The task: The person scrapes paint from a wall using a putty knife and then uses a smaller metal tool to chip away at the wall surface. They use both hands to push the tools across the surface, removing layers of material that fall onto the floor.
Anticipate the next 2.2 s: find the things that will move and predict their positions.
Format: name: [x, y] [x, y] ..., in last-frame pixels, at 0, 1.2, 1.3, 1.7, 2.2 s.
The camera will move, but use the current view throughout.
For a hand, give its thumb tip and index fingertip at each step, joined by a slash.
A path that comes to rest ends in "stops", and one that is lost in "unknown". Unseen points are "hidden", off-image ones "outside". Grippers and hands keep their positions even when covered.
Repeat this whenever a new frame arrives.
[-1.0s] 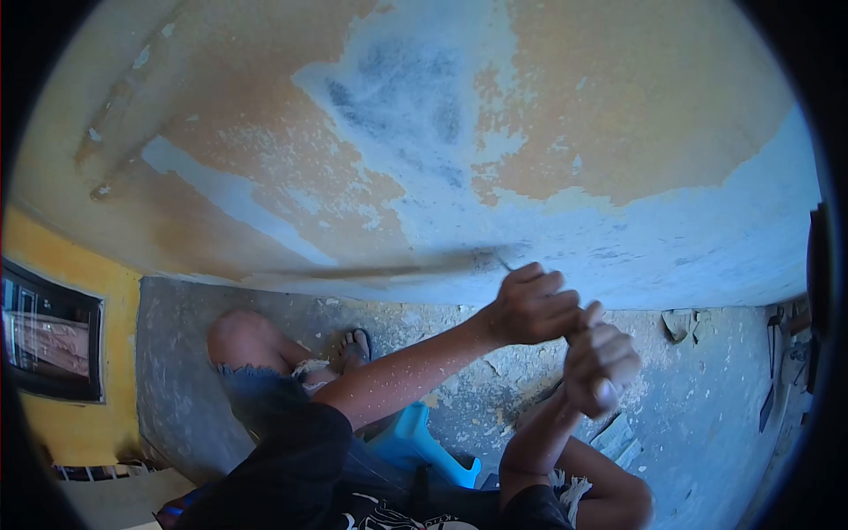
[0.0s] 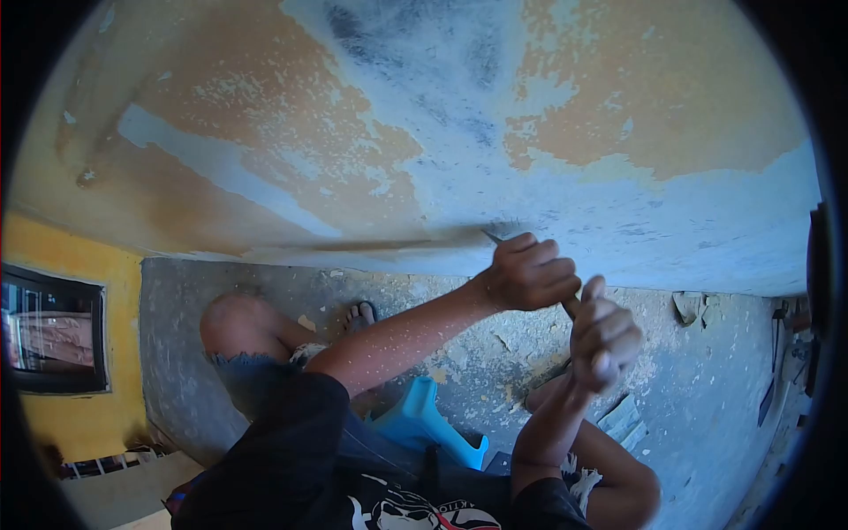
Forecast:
metal putty knife: [530, 269] [367, 323] [384, 314] [467, 257] [477, 257]
left hand: [572, 283]/[553, 289] [242, 431]/[256, 386] [333, 422]/[285, 366] [439, 383]/[377, 358] [423, 434]/[373, 380]
right hand: [601, 363]/[597, 363] [315, 290]/[350, 264] [335, 268]/[365, 262] [372, 231]/[399, 268] [375, 239]/[398, 283]

